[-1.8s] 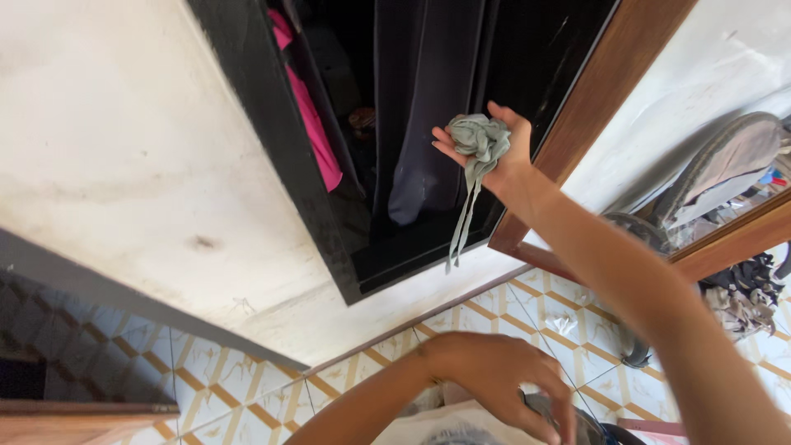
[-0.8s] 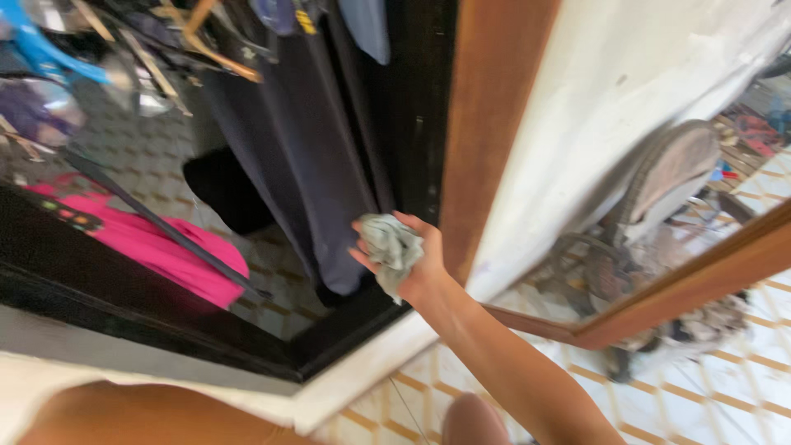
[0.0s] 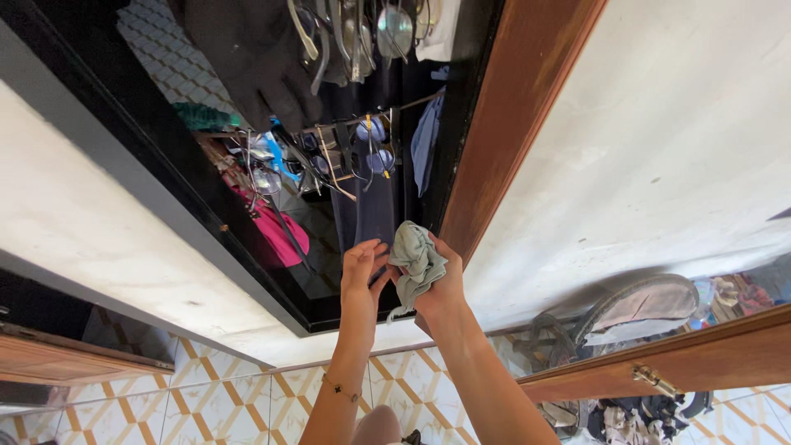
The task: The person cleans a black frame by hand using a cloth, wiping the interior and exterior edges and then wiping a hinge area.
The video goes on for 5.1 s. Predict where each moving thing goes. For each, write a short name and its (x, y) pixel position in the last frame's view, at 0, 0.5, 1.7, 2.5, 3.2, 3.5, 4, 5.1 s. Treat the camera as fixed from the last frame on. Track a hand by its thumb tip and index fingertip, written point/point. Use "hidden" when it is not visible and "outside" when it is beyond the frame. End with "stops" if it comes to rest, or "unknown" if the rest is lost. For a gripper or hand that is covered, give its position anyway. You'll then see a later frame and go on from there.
grey-green cloth with strings: (417, 260) (417, 239) (428, 222) outside hidden hidden outside hidden
left hand: (366, 252)/(375, 243) (389, 220)/(376, 202) (363, 200)/(370, 176) outside outside outside outside outside
right hand: (429, 235)/(413, 235) (437, 213)/(411, 210) (448, 203)/(419, 188) outside unknown

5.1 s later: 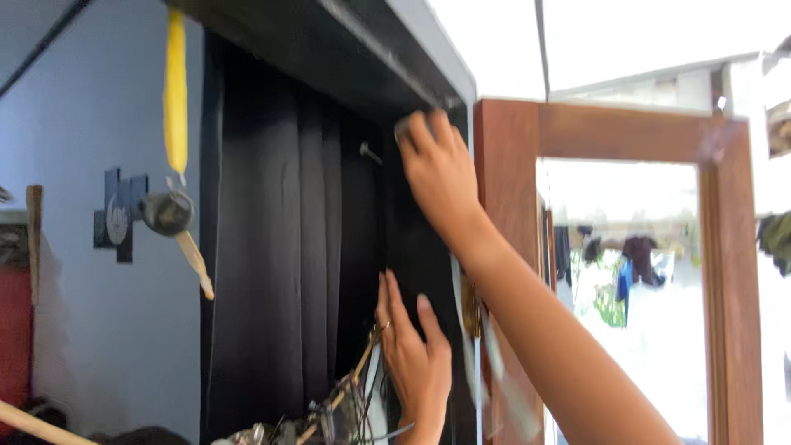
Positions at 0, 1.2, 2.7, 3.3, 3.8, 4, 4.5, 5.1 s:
grey-green cloth with strings: (415, 131) (402, 205) (450, 128) (449, 139) (447, 235) (445, 134) (446, 288) (440, 317)
left hand: (422, 299)/(387, 273) (412, 305)/(379, 273) (410, 301)/(380, 273) (411, 300)/(381, 272) (410, 303)/(381, 273) (408, 302)/(379, 271) (402, 302)/(374, 272) (406, 331)/(383, 298)
right hand: (411, 149)/(407, 131) (417, 235)/(411, 215) (452, 138)/(460, 137) (459, 157)/(464, 133) (461, 248)/(462, 221) (458, 154)/(463, 132) (461, 292)/(461, 268) (453, 325)/(454, 294)

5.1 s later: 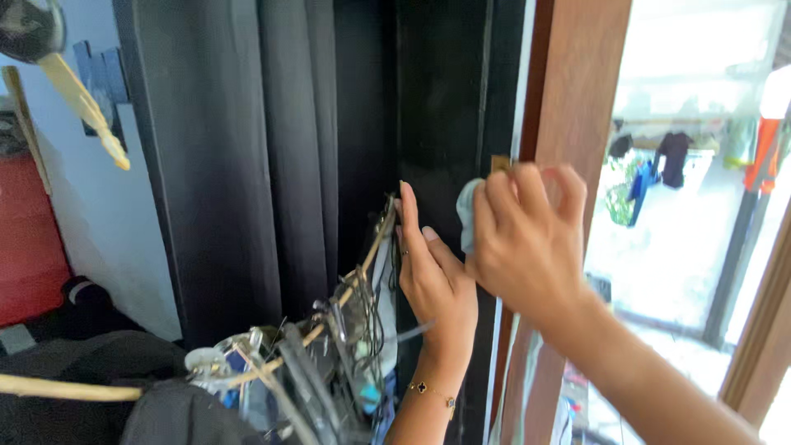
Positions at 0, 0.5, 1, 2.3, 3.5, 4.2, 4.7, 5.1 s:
grey-green cloth with strings: (473, 213) (460, 200) (429, 153) (472, 119) (454, 296) (473, 282) (454, 317) (455, 319)
left hand: (428, 230)/(399, 187) (417, 272)/(388, 227) (415, 319)/(399, 271) (417, 316)/(387, 275) (396, 378)/(389, 316) (407, 395)/(390, 336) (423, 395)/(414, 336) (418, 380)/(405, 331)
right hand: (489, 223)/(496, 183) (427, 248)/(411, 212) (432, 215)/(395, 174) (474, 162)/(468, 118) (425, 325)/(407, 291) (447, 304)/(432, 268) (445, 348)/(448, 307) (445, 350)/(445, 310)

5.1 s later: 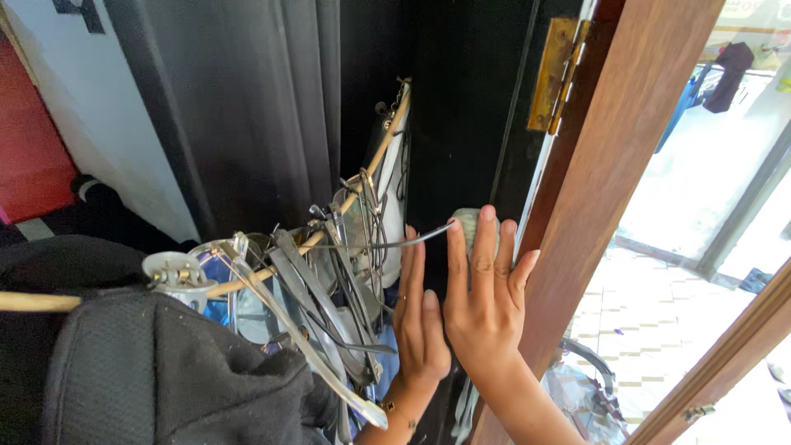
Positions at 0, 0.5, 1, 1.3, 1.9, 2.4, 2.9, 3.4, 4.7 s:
grey-green cloth with strings: (472, 232) (481, 256) (480, 444) outside outside (483, 302) (451, 372) (459, 361) outside
left hand: (425, 293)/(414, 242) (446, 303)/(439, 245) (419, 435)/(421, 380) outside/(410, 410) (439, 426)/(431, 403) (428, 378)/(440, 352) (432, 385)/(410, 363) (414, 388)/(395, 364) (419, 392)/(399, 360)
right hand: (458, 264)/(462, 221) (493, 283)/(499, 241) outside/(507, 416) outside/(500, 433) outside (457, 313)/(467, 310) (440, 387)/(448, 380) (449, 380)/(454, 368) outside

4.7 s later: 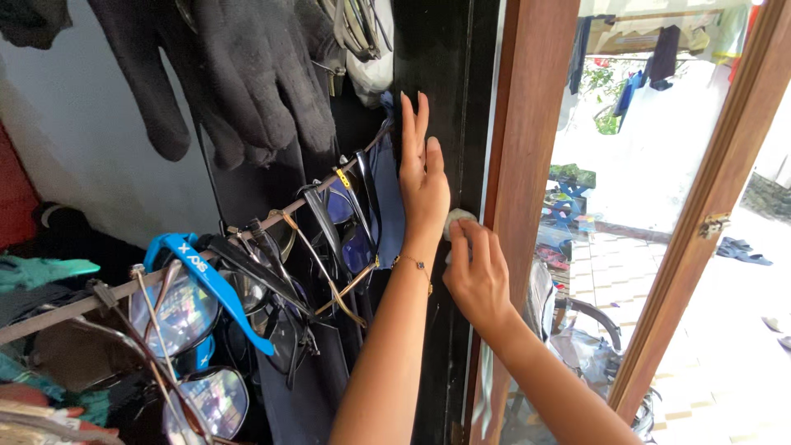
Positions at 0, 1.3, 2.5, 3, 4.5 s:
grey-green cloth with strings: (460, 225) (466, 144) outside outside outside
left hand: (432, 143)/(405, 96) (403, 149)/(406, 107) (505, 415)/(505, 409) outside outside
right hand: (465, 245)/(456, 217) (451, 174)/(451, 157) (574, 424)/(556, 417) outside outside

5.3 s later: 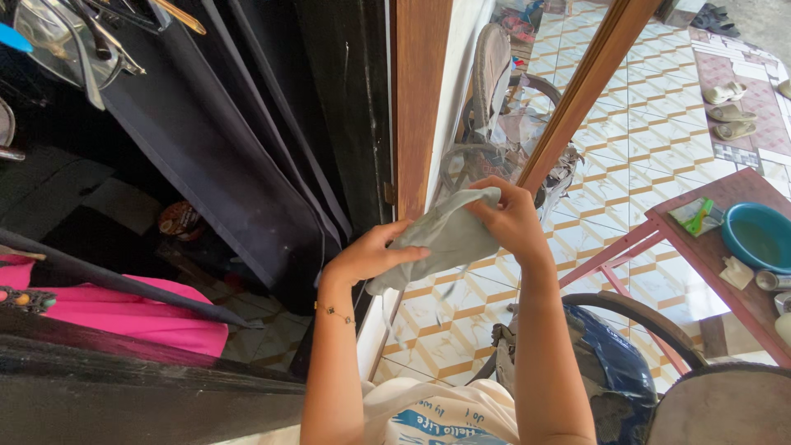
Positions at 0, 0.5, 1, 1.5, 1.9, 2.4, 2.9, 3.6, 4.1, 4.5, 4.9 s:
grey-green cloth with strings: (445, 237) (446, 233) (408, 200) (341, 2) outside outside outside outside outside (326, 11) outside
left hand: (426, 254)/(428, 227) (408, 229)/(417, 231) (394, 187)/(409, 189) (299, 28)/(333, 33) outside outside outside outside outside outside outside
right hand: (469, 201)/(469, 193) (469, 192)/(470, 189) (394, 236)/(401, 193) (385, 55)/outside outside outside outside outside outside (335, 38)/outside outside

